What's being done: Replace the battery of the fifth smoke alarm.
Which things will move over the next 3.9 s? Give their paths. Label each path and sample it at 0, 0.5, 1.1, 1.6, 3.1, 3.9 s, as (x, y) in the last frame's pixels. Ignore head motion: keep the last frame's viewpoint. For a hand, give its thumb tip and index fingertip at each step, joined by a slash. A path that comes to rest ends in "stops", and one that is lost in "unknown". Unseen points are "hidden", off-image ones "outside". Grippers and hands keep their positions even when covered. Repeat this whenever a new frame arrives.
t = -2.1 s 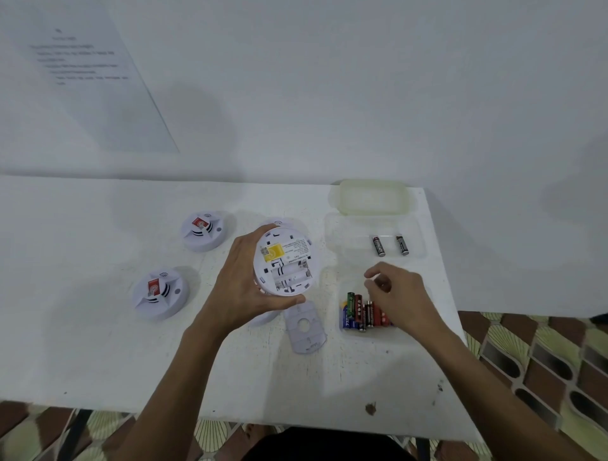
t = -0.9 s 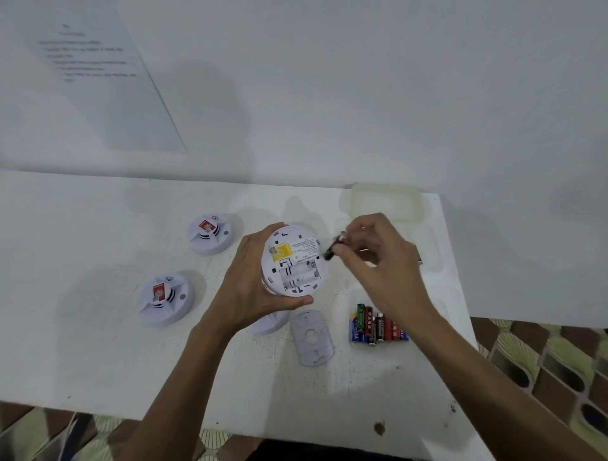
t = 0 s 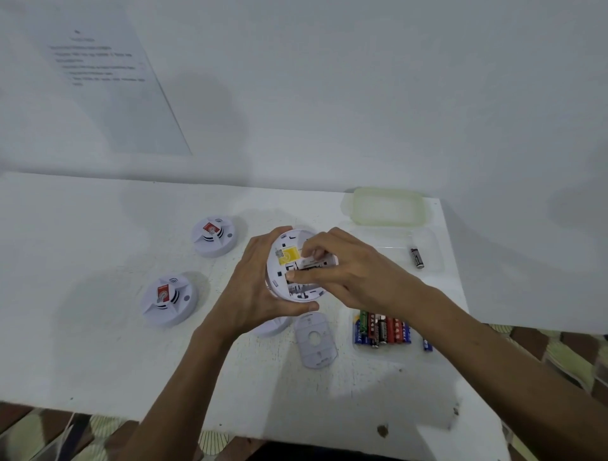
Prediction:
white round smoke alarm: (297, 265) (307, 265) (306, 271) (302, 273) (285, 252) (279, 247)
black AA battery: (312, 265) (312, 273) (311, 279) (308, 281) (290, 260) (283, 256)
black AA battery: (417, 258) (417, 258) (402, 267) hidden (295, 274) (279, 273)
left hand: (322, 304)/(303, 230) (327, 305)/(311, 229) (326, 309)/(305, 233) (321, 309)/(304, 233) (309, 284)/(270, 213) (301, 284)/(266, 206)
right hand: (314, 273)/(293, 272) (424, 239)/(416, 231) (403, 260)/(396, 249) (394, 259)/(392, 254) (309, 267)/(314, 268) (320, 262)/(307, 241)

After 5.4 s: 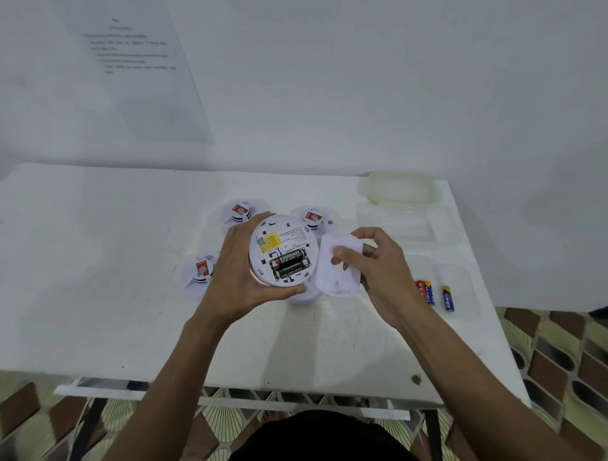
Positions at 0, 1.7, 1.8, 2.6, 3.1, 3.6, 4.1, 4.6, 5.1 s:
white round smoke alarm: (283, 251) (311, 256) (310, 255) (306, 244) (304, 238) (331, 240) (337, 240) (338, 244) (337, 245)
white mounting plate: (339, 265) (316, 255) (315, 255) (315, 246) (312, 236) hidden hidden hidden hidden
left hand: (303, 287)/(275, 213) (329, 288)/(313, 226) (324, 280)/(304, 218) unknown
right hand: (336, 250)/(347, 236) (296, 263)/(304, 237) (294, 263)/(303, 235) (286, 243)/(318, 219) (350, 228)/(324, 224) (337, 242)/(338, 201) (366, 238)/(356, 200) (365, 244)/(353, 208) (365, 246)/(353, 210)

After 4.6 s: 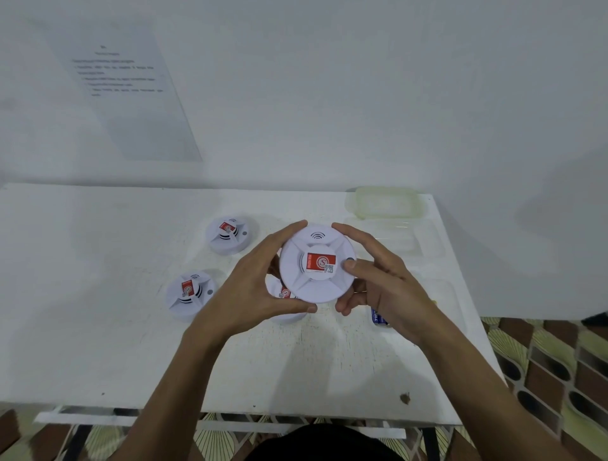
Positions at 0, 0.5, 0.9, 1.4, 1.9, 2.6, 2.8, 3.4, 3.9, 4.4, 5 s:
white round smoke alarm: (318, 263) (317, 264) (316, 266) (313, 268) (315, 272) (314, 274) (314, 275) (312, 277) (311, 277) (310, 273) (245, 254)
left hand: (315, 299)/(304, 227) (313, 299)/(302, 228) (303, 301)/(297, 235) (310, 307)/(298, 232) (307, 309)/(299, 235) (312, 311)/(300, 236) (310, 311)/(299, 236) (310, 316)/(300, 239) (312, 316)/(304, 235) (308, 309)/(300, 234) (240, 287)/(229, 224)
right hand: (345, 263)/(333, 228) (345, 265)/(332, 229) (344, 267)/(331, 232) (328, 312)/(327, 230) (331, 315)/(327, 235) (327, 316)/(326, 237) (329, 316)/(325, 238) (330, 318)/(326, 239) (327, 318)/(324, 239) (324, 312)/(322, 235) (254, 287)/(256, 223)

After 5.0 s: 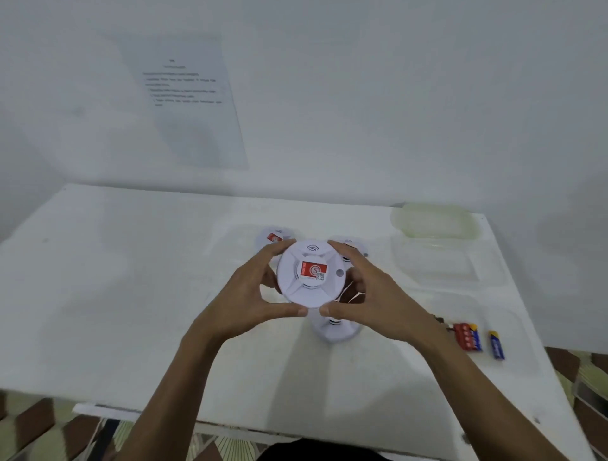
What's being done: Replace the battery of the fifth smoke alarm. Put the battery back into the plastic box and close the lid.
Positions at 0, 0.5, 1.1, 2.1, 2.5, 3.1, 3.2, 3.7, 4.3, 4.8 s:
white round smoke alarm: (312, 273) (208, 230) (200, 241) stops
green-rimmed plastic lid: (438, 221) (438, 221) (438, 221) (438, 221) (437, 224) (441, 212) (448, 204) (479, 269) (472, 330) (470, 330)
left hand: (310, 308)/(298, 241) (201, 250)/(195, 210) (194, 254)/(187, 230) (367, 220)/(361, 198) (420, 221)/(404, 206) (429, 213)/(416, 201) (435, 206)/(421, 193) (458, 266)/(439, 241) (444, 333)/(431, 306) (450, 332)/(427, 306)
right hand: (322, 309)/(325, 242) (209, 250)/(219, 214) (201, 259)/(212, 240) (397, 210)/(396, 200) (471, 217)/(475, 207) (482, 212)/(481, 202) (491, 206)/(491, 194) (532, 277)/(533, 256) (526, 351)/(528, 323) (523, 350)/(519, 322)

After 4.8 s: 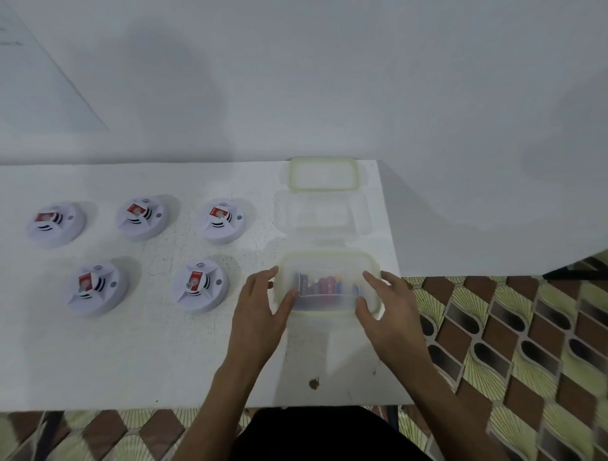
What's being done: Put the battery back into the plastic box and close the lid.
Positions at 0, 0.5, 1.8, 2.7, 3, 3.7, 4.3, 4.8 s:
green-rimmed plastic lid: (324, 174) (324, 174) (324, 174) (323, 171) (320, 173) (326, 164) (327, 214) (329, 214)
left hand: (292, 290)/(275, 266) (291, 292)/(274, 272) (312, 327)/(312, 254) (294, 169)/(285, 159) (298, 173)/(285, 162) (300, 169)/(283, 144) (304, 226)/(286, 194) (314, 240)/(297, 192)
right hand: (360, 298)/(362, 271) (358, 301)/(362, 280) (348, 328)/(329, 263) (350, 161)/(350, 156) (345, 169)/(347, 165) (353, 169)/(352, 152) (355, 223)/(353, 202) (352, 241)/(351, 204)

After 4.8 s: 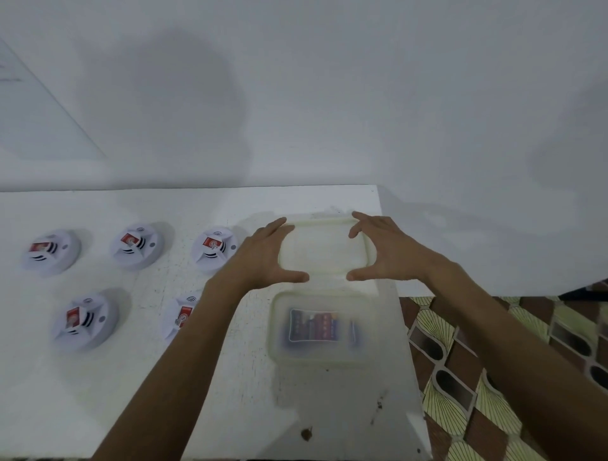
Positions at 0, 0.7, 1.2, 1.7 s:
left hand: (308, 275)/(292, 222) (306, 278)/(300, 221) (298, 261)/(285, 225) (298, 261)/(283, 224)

